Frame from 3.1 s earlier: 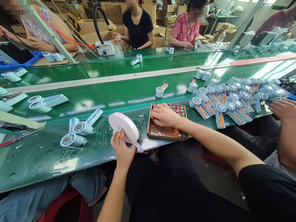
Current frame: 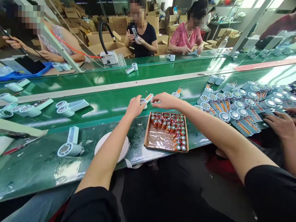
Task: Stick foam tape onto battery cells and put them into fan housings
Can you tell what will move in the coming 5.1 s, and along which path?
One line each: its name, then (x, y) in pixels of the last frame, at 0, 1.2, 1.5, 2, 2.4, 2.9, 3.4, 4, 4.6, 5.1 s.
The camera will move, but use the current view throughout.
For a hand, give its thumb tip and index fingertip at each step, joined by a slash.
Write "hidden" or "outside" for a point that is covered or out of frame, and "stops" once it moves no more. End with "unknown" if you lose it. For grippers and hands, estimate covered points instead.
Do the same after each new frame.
white foam tape roll: (112, 147) (120, 142) (122, 141) (142, 152) (119, 148) (119, 148) (119, 148) (119, 148) (121, 147) (129, 140)
light blue fan housing: (145, 101) (159, 102) stops
light blue fan housing: (70, 146) (70, 146) (70, 146) (70, 146) (76, 145) (145, 104) (147, 103) (159, 99) stops
orange battery cell: (149, 100) (163, 96) stops
orange battery cell: hidden (162, 151) (157, 146) (181, 147) (224, 136) (170, 93) (149, 101) (152, 106) (161, 111) (161, 111)
right hand: (153, 107)/(151, 106) (156, 159)/(156, 136) (158, 182)/(155, 168) (179, 141)/(180, 135) (233, 145)/(245, 126) (172, 101)/(178, 89) (150, 104)/(148, 102) (162, 111)/(158, 107) (141, 184)/(142, 180) (162, 128)/(166, 122)

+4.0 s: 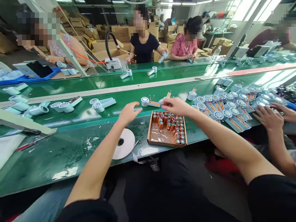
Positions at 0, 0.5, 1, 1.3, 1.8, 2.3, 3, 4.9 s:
white foam tape roll: (122, 143) (126, 142) (133, 136) (137, 139) (143, 140) (118, 148) (118, 148) (120, 139)
light blue fan housing: (103, 105) (103, 105) (103, 105) (103, 105) (103, 105) (103, 105) (143, 106) (154, 104)
orange battery cell: (155, 104) (163, 106) stops
orange battery cell: hidden hidden hidden (177, 131) (173, 129) (207, 117) (161, 94) (158, 101)
left hand: (141, 114)/(139, 109) (130, 157)/(126, 144) (141, 154)/(135, 138) (136, 155)/(141, 140) (153, 158)/(149, 141) (119, 129)/(117, 128) (141, 111)/(141, 111) (132, 153)/(123, 141)
right hand: (163, 110)/(159, 107) (144, 173)/(144, 171) (162, 126)/(165, 121) (176, 129)/(175, 123) (168, 134)/(173, 120) (204, 123)/(213, 113) (160, 100)/(160, 91) (163, 129)/(159, 128)

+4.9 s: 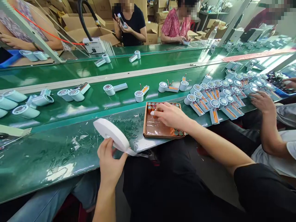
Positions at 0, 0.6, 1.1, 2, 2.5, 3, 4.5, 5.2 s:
white foam tape roll: (111, 135) (128, 138) (144, 137) (150, 130) (149, 133) (100, 144) (100, 144) (110, 134)
light blue fan housing: (113, 89) (113, 89) (113, 89) (113, 89) (113, 89) (113, 89) (137, 90) (145, 88)
orange battery cell: hidden (174, 126) (172, 115) (187, 114) (193, 114) (210, 109) hidden (150, 85)
left hand: (126, 149)/(114, 137) (132, 154)/(137, 141) (152, 152)/(154, 136) (157, 142)/(165, 129) (160, 143)/(158, 129) (114, 115)/(110, 110) (141, 90)/(138, 89) (124, 148)/(115, 135)
right hand: (159, 120)/(154, 119) (168, 127)/(165, 118) (173, 121)/(172, 113) (183, 118)/(181, 111) (192, 116)/(196, 107) (208, 113)/(212, 107) (137, 98)/(139, 94) (174, 149)/(167, 135)

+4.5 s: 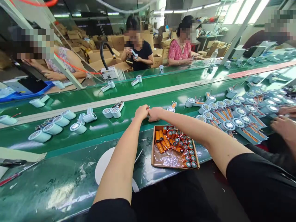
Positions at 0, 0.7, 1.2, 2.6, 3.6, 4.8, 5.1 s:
white foam tape roll: (107, 166) (120, 158) hidden (144, 171) (116, 164) (115, 167) (115, 167)
light blue fan housing: (148, 114) (179, 104) stops
light blue fan housing: (90, 116) (90, 116) (90, 116) (90, 116) (90, 116) (129, 113) (144, 118)
orange battery cell: hidden hidden hidden (185, 166) (242, 132) (212, 129) (192, 124)
left hand: (152, 111)/(148, 110) (134, 180)/(125, 164) unknown
right hand: (148, 119)/(149, 115) (193, 191)/(182, 168) outside/(163, 208) (183, 174)/(180, 170) (235, 135)/(251, 124) (207, 135)/(214, 122) (187, 134)/(193, 116)

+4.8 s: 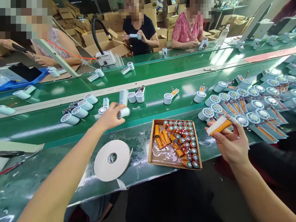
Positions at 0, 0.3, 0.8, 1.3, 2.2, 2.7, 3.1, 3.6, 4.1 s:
white foam tape roll: (112, 160) (112, 160) (112, 160) (112, 160) (112, 160) (110, 160) (114, 157) (107, 168) (129, 167)
light blue fan housing: (123, 105) (140, 111) (144, 111) (145, 111) (144, 111) (183, 103) stops
orange battery cell: (220, 127) (197, 122) (158, 99) (151, 110) (172, 106) (190, 103) stops
left hand: (122, 119)/(125, 106) (134, 118)/(143, 111) (143, 112)/(144, 111) (149, 106)/(147, 105) (150, 105)/(146, 101) (115, 194)/(112, 166) (127, 180)/(116, 161) (124, 185)/(111, 170) (133, 183)/(130, 168)
right hand: (213, 134)/(224, 119) (189, 134)/(199, 112) (155, 104)/(152, 93) (152, 114)/(148, 110) unknown

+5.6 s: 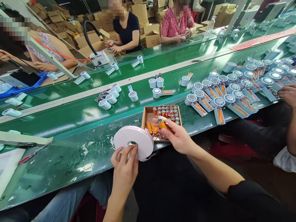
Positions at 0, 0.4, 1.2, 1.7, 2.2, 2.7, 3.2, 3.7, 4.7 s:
white foam tape roll: (133, 142) (136, 145) (102, 151) (102, 151) (102, 151) (102, 151) (119, 140) (127, 140) (118, 143)
light blue fan housing: (133, 94) (133, 94) (136, 86) (146, 96) (144, 97) (148, 95) stops
orange battery cell: (164, 126) (167, 128) (187, 106) (171, 85) (162, 88) (152, 91) stops
left hand: (134, 157)/(138, 146) (147, 159)/(145, 147) (145, 93)/(136, 91) (144, 102)/(145, 102) (148, 96)/(145, 96) (130, 125)/(128, 121) (127, 157)/(120, 146) (136, 155)/(128, 144) (138, 154)/(126, 143)
right hand: (159, 133)/(152, 123) (161, 131)/(163, 123) (186, 110)/(192, 101) (169, 91)/(172, 78) (147, 102)/(149, 100) (192, 124)/(189, 121) (147, 171)/(142, 160) (158, 129)/(156, 130) (178, 119)/(185, 108)

